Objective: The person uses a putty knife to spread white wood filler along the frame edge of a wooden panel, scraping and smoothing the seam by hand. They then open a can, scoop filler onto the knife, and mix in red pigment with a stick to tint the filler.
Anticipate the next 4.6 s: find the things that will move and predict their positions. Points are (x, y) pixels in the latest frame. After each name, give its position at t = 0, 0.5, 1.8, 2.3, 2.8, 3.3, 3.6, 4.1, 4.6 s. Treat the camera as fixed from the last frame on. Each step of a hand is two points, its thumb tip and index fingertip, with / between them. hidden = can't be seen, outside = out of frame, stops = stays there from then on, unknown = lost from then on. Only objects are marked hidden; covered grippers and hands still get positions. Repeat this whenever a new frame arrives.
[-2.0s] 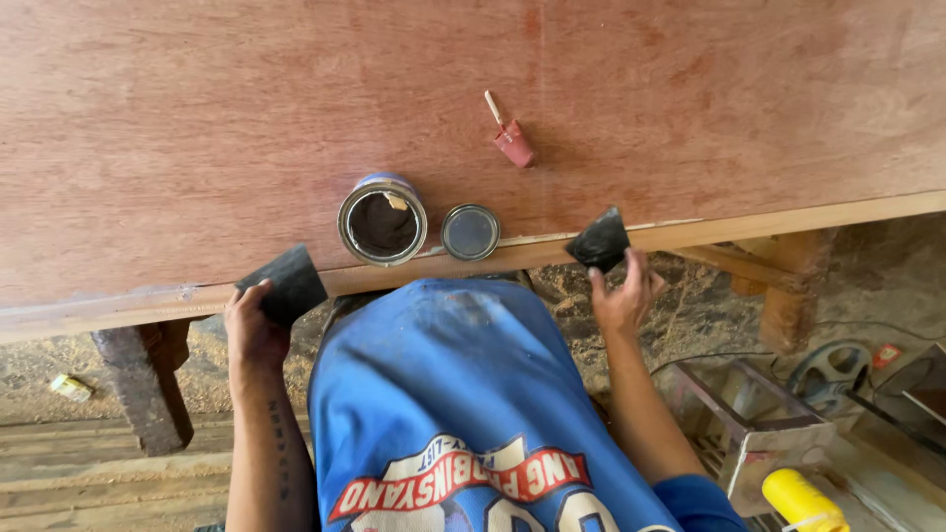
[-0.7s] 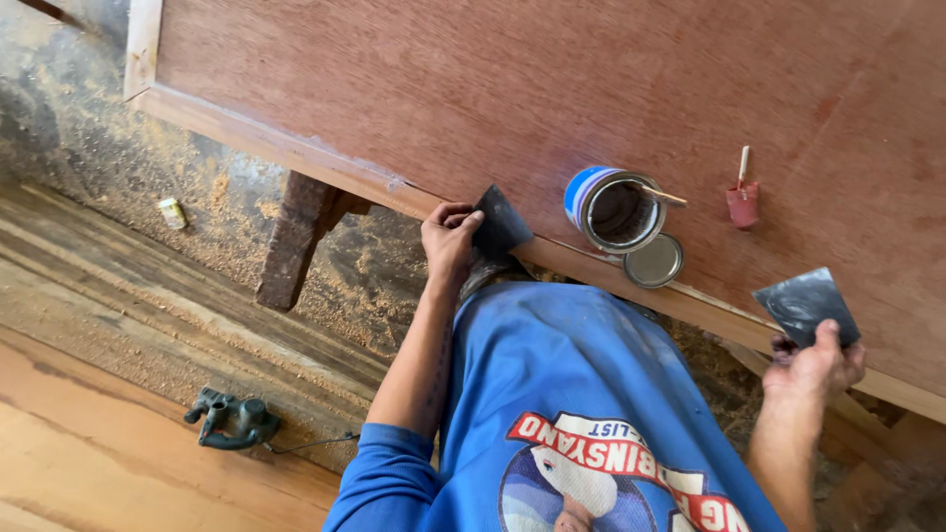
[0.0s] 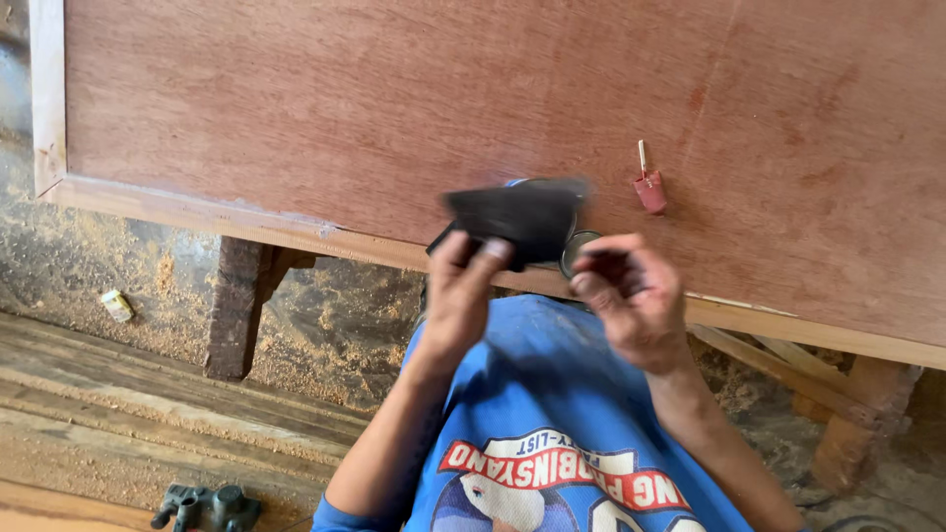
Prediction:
wide metal putty knife: (514, 219) (498, 143) (620, 116) (623, 125) (621, 136) (616, 153) (587, 142) (552, 131) (524, 116)
open blue-labelled filler can: (516, 183) (516, 183) (593, 193) (593, 199) (587, 205) (586, 217) (582, 220) (570, 223) (542, 191)
flat wooden stirring stick: (564, 199) (565, 199) (644, 202) (619, 225) (622, 208) (609, 235) (588, 231) (555, 236) (548, 233)
left hand: (495, 242)/(506, 228) (501, 155)/(506, 142) (625, 128)/(611, 123) (624, 137)/(609, 130) (613, 145)/(599, 144) (603, 163)/(594, 161) (579, 154)/(583, 156) (543, 151)/(554, 146) (517, 137)/(532, 135)
right hand: (588, 268)/(595, 243) (560, 201)/(568, 198) (645, 223)/(648, 213) (621, 238)/(618, 238) (618, 231)/(613, 223) (601, 238)/(596, 232) (581, 234)/(578, 226) (566, 243)/(555, 244) (582, 252)/(575, 252)

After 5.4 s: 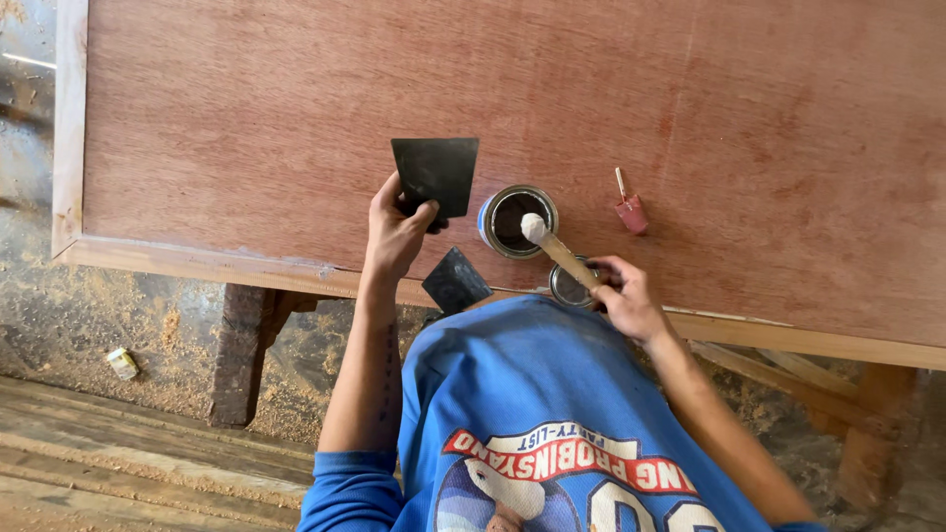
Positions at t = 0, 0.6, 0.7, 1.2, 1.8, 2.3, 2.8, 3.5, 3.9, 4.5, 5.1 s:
wide metal putty knife: (436, 174) (450, 205) (459, 208) (496, 224) (489, 224) (482, 234) (470, 232) (459, 253) (464, 217) (467, 212) (461, 196)
flat wooden stirring stick: (563, 256) (581, 246) (581, 244) (555, 236) (538, 235) (545, 220) (528, 230) (529, 216) (524, 198) (543, 219) (541, 216)
left hand: (433, 200)/(433, 184) (428, 197)/(439, 201) (437, 199)/(448, 202) (468, 201)/(493, 199) (462, 200)/(484, 195) (453, 211)/(474, 205) (439, 207)/(461, 204) (437, 221)/(457, 223) (414, 197)/(444, 185) (430, 192)/(460, 182) (428, 182)/(456, 174)
right hand: (596, 287)/(588, 269) (620, 274)/(610, 263) (624, 272)/(614, 261) (584, 249)/(589, 239) (577, 254)/(569, 241) (581, 238)/(589, 224) (569, 251)/(565, 235) (565, 226)/(572, 220) (571, 219)/(546, 197) (622, 263)/(572, 234) (613, 266)/(571, 233)

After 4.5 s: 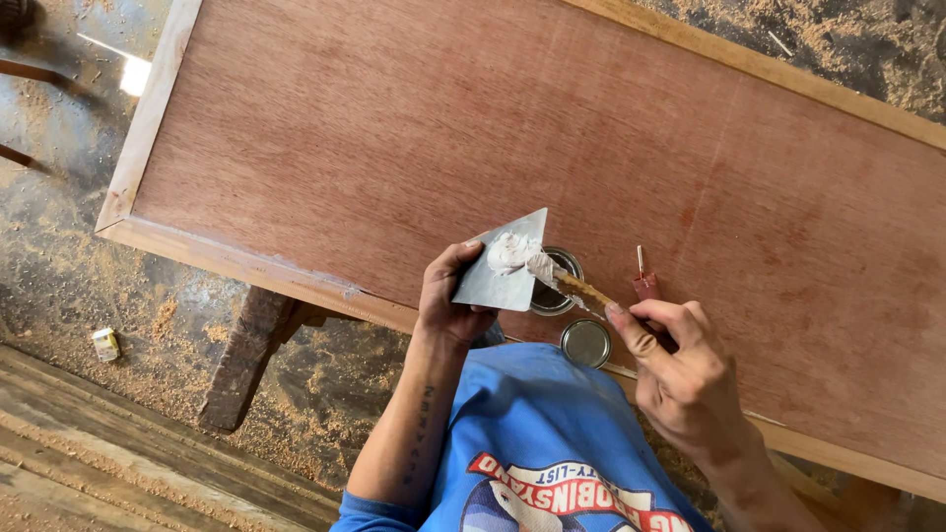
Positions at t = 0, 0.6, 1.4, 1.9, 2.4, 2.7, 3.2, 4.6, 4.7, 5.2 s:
wide metal putty knife: (504, 266) (502, 251) (519, 249) (536, 247) (502, 227) (482, 227) (492, 236) (496, 236) (489, 232) (526, 251)
flat wooden stirring stick: (582, 288) (581, 285) (608, 310) (597, 284) (589, 311) (599, 309) hidden (553, 328) (566, 325) (647, 309)
left hand: (474, 242)/(503, 238) (474, 233)/(502, 231) (493, 231)/(519, 232) (507, 228)/(537, 227) (478, 217)/(498, 216) (449, 233)/(467, 224) (477, 249)/(488, 238) (479, 251)/(489, 238) (470, 247)/(483, 237) (484, 245)/(527, 205)
right hand: (647, 341)/(609, 307) (639, 342)/(608, 306) (647, 343)/(629, 316) (628, 332)/(617, 307) (621, 333)/(608, 307) (639, 320)/(630, 303) (571, 301)/(572, 299) (599, 349)/(595, 349) (613, 352)/(610, 350) (711, 359)/(697, 344)

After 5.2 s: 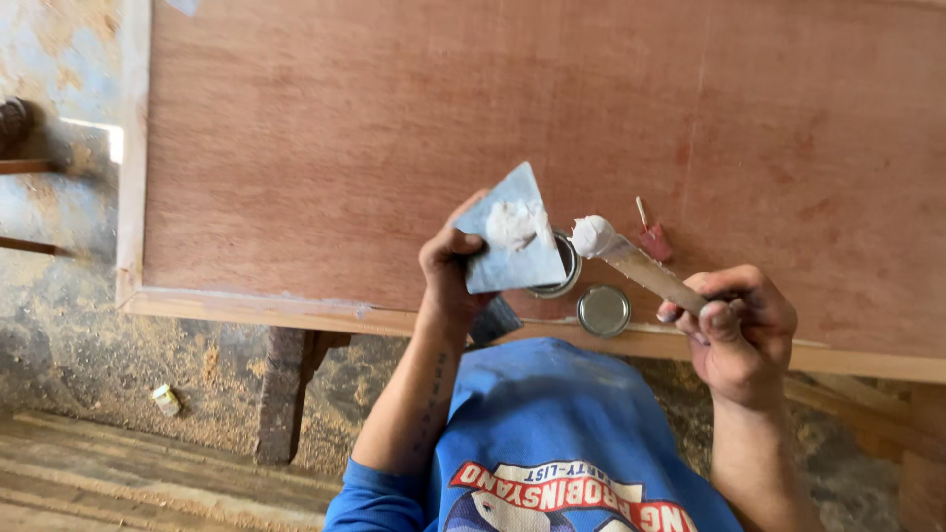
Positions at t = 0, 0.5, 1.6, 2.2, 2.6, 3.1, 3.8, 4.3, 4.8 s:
wide metal putty knife: (511, 236) (539, 205) (535, 227) (533, 230) (523, 227) (476, 223) (467, 260) (518, 186) (557, 151)
open blue-labelled filler can: (556, 266) (556, 266) (556, 266) (556, 266) (556, 266) (556, 266) (531, 247) (612, 165) (612, 165)
flat wooden stirring stick: (645, 269) (614, 222) (639, 286) (644, 279) (614, 285) (579, 272) (654, 162) stops
red pigment tube: (656, 244) (656, 244) (656, 244) (656, 244) (656, 244) (656, 244) (650, 249) (739, 264) (610, 247)
thin wooden pigment stick: (643, 213) (643, 213) (643, 213) (643, 213) (643, 213) (643, 213) (627, 221) (790, 253) (641, 225)
left hand: (468, 241)/(503, 190) (497, 205)/(551, 157) (508, 222)/(552, 206) (509, 224)/(550, 210) (493, 217)/(538, 192) (446, 234)/(467, 214) (457, 270)/(472, 262) (505, 204)/(523, 195) (559, 190)/(571, 171)
right hand: (718, 310)/(703, 295) (655, 283)/(662, 250) (711, 345)/(711, 316) (703, 342)/(704, 311) (663, 347)/(658, 317) (586, 287)/(596, 264) (634, 257)/(668, 238) (703, 265)/(725, 261) (582, 265)/(616, 235)

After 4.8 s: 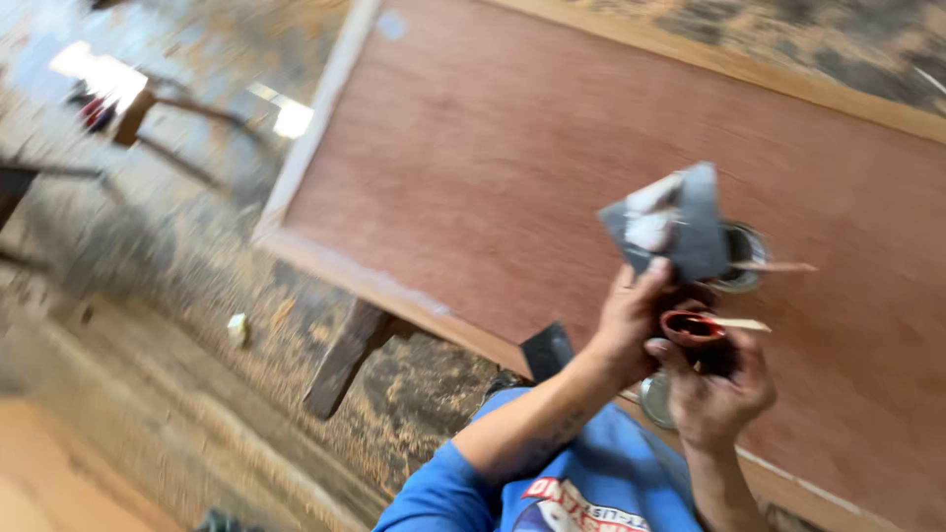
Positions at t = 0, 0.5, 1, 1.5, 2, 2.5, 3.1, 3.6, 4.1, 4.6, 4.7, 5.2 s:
wide metal putty knife: (668, 226) (601, 220) (566, 249) (564, 261) (592, 237) (566, 230) (575, 235) (634, 334) (644, 340) (634, 339) (634, 340) (635, 355)
red pigment tube: (695, 334) (625, 320) (620, 394) (665, 411) (659, 388) (645, 376) (630, 365) (549, 406) (546, 392) (549, 379) stops
thin wooden pigment stick: (735, 324) (669, 328) (664, 442) (731, 472) (747, 477) (724, 438) (708, 409) (803, 395) (745, 387) (758, 402) (760, 405) (764, 395)
left hand: (659, 263)/(676, 249) (604, 252)/(615, 247) (570, 313)/(594, 315) (559, 336)/(579, 323) (577, 299)/(596, 302) (556, 290)/(577, 290) (570, 289)/(588, 282) (570, 327)/(621, 320) (577, 322)/(656, 297) (574, 316)/(659, 295) (575, 317)/(664, 296) (581, 324)/(651, 312)
right hand: (659, 342)/(705, 324) (623, 345)/(655, 321) (646, 426)/(678, 410) (663, 503)/(711, 486) (721, 490)/(765, 494) (750, 445)/(736, 451) (787, 429)/(755, 434) (892, 465)/(859, 431) (764, 421)/(786, 409) (777, 442)/(802, 439) (790, 455)/(814, 452) (816, 448)/(795, 439)

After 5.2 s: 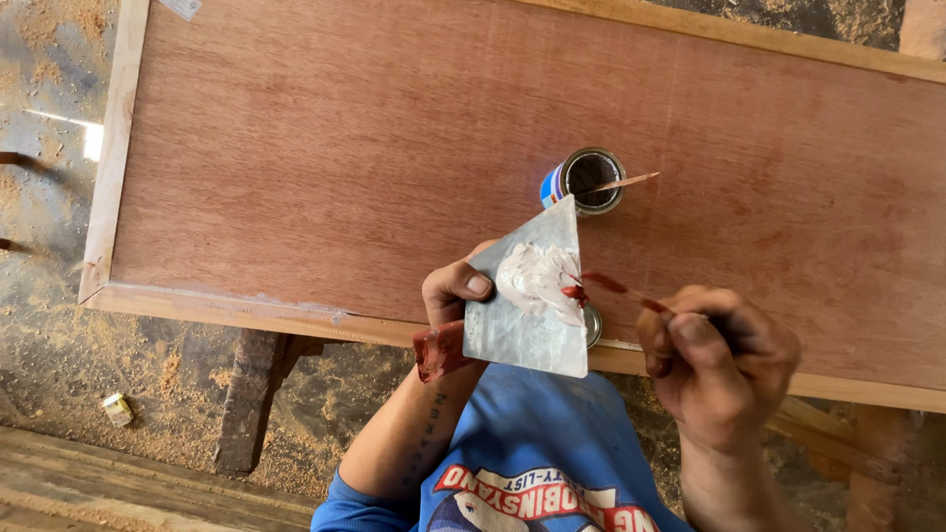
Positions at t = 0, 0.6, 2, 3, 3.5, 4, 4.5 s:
wide metal putty knife: (529, 296) (531, 293) (523, 277) (509, 207) (450, 220) (453, 211) (460, 205)
red pigment tube: (440, 352) (446, 344) (446, 333) (533, 325) (509, 333) (509, 321) (511, 317)
thin wooden pigment stick: (633, 296) (640, 311) (599, 289) (600, 374) (582, 385) (590, 373) (579, 371)
left hand: (472, 281)/(532, 250) (481, 280)/(537, 254) (481, 270)/(545, 236) (485, 252)/(499, 222) (432, 280)/(430, 244) (430, 264)/(421, 221) (436, 254)/(431, 224)
right hand: (690, 326)/(673, 324) (696, 323)/(688, 355) (650, 326)/(647, 346) (632, 385)/(644, 375) (606, 396)/(611, 394) (620, 389)/(632, 383) (618, 389)/(623, 388)

